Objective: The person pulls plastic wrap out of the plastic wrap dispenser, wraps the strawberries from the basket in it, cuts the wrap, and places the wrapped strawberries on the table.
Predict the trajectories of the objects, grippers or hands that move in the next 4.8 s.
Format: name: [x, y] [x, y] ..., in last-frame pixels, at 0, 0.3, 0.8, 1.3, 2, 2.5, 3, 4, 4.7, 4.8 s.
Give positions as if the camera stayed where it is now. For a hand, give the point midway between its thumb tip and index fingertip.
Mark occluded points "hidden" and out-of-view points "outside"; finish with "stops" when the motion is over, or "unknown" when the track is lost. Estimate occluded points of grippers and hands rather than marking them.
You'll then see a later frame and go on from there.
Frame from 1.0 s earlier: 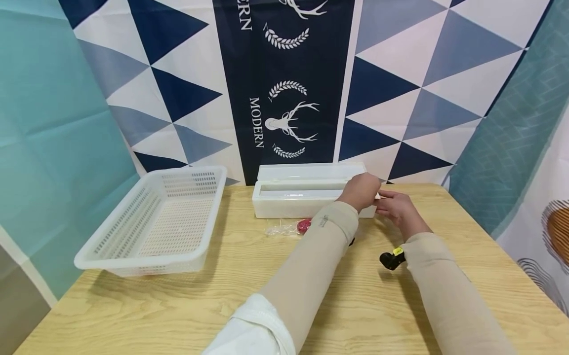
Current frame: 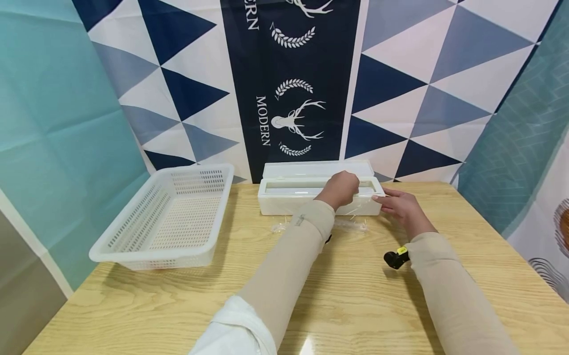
left hand: [361, 194] [357, 194] [343, 194] [331, 194] [310, 194] [301, 194] [297, 194] [290, 193] [274, 193] [273, 193]

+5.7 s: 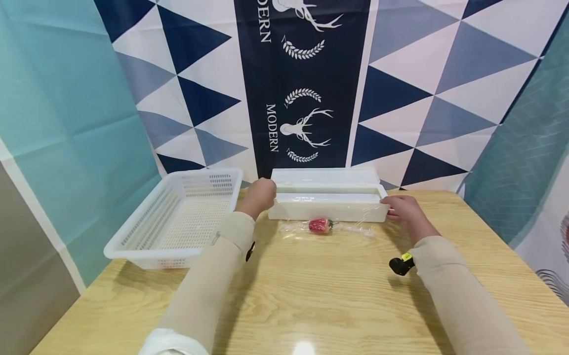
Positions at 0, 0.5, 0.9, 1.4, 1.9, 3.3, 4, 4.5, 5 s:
red strawberry: [320, 227] [320, 227] [322, 226] [326, 230] [326, 252] [322, 248] [321, 241] stops
clear plastic wrap sheet: [325, 226] [329, 227] [327, 225] [329, 229] [329, 251] [323, 247] [322, 240] stops
left hand: [279, 197] [311, 224] [323, 229] [327, 231] [327, 253] [323, 247] [325, 242] [330, 238] [330, 238]
right hand: [395, 199] [391, 198] [345, 226] [346, 228] [349, 248] [341, 247] [340, 241] [337, 237] [341, 231]

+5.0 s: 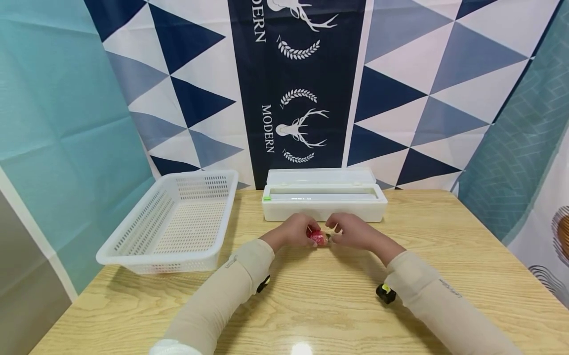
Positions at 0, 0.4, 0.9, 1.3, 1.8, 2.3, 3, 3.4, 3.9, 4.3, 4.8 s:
red strawberry: [319, 239] [318, 219] [316, 206] [323, 205] [325, 206] [333, 210] [327, 213] [328, 215] [330, 208] [328, 211] [329, 218]
clear plastic wrap sheet: [321, 239] [326, 219] [325, 206] [329, 203] [331, 204] [337, 208] [332, 213] [332, 214] [330, 207] [330, 209] [331, 217]
left hand: [327, 239] [326, 221] [323, 206] [332, 206] [333, 210] [337, 215] [334, 215] [335, 218] [323, 206] [332, 206] [333, 213]
right hand: [339, 232] [353, 213] [356, 205] [355, 195] [351, 200] [344, 212] [349, 210] [347, 212] [351, 206] [349, 208] [352, 203]

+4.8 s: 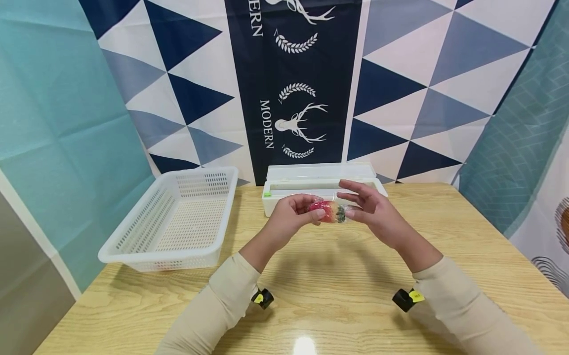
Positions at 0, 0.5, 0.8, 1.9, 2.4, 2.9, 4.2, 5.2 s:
red strawberry: [329, 212] [326, 210] [324, 212] [297, 208] [270, 212] [262, 222] [258, 220] [258, 220]
clear plastic wrap sheet: [331, 211] [329, 210] [327, 212] [297, 207] [272, 211] [264, 222] [258, 218] [258, 220]
left hand: [333, 207] [331, 208] [330, 210] [298, 208] [275, 213] [266, 220] [263, 214] [291, 193]
right hand: [352, 197] [348, 210] [346, 211] [347, 223] [349, 225] [348, 228] [346, 230] [371, 199]

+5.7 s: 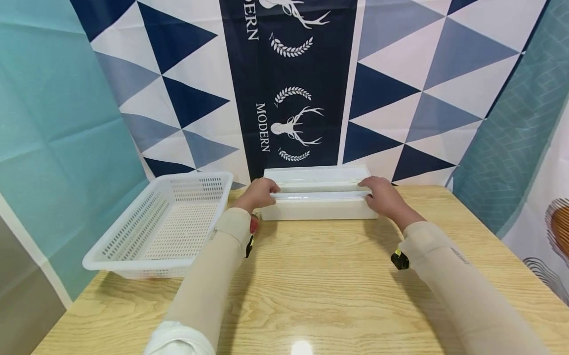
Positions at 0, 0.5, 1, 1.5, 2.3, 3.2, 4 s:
right hand: [373, 190] [372, 193] [377, 187] [376, 191] [373, 191] [363, 189] [348, 190]

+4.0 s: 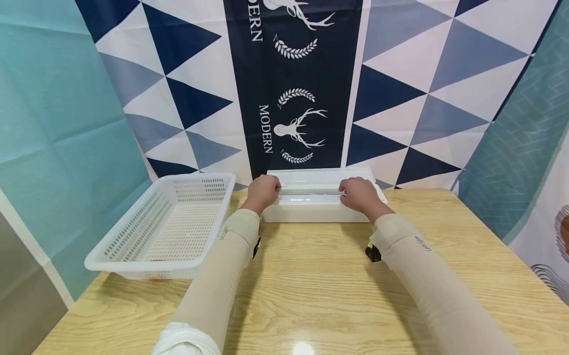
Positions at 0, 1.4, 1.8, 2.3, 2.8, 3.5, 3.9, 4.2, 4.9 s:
clear plastic wrap sheet: [317, 193] [317, 192] [319, 192] [321, 192] [322, 190] [323, 186] [323, 183] [323, 180] [323, 175]
left hand: [288, 188] [287, 190] [287, 190] [286, 189] [285, 185] [286, 180] [285, 176] [284, 171] [281, 162]
right hand: [351, 193] [362, 193] [372, 191] [377, 189] [378, 186] [381, 179] [382, 174] [382, 169] [384, 161]

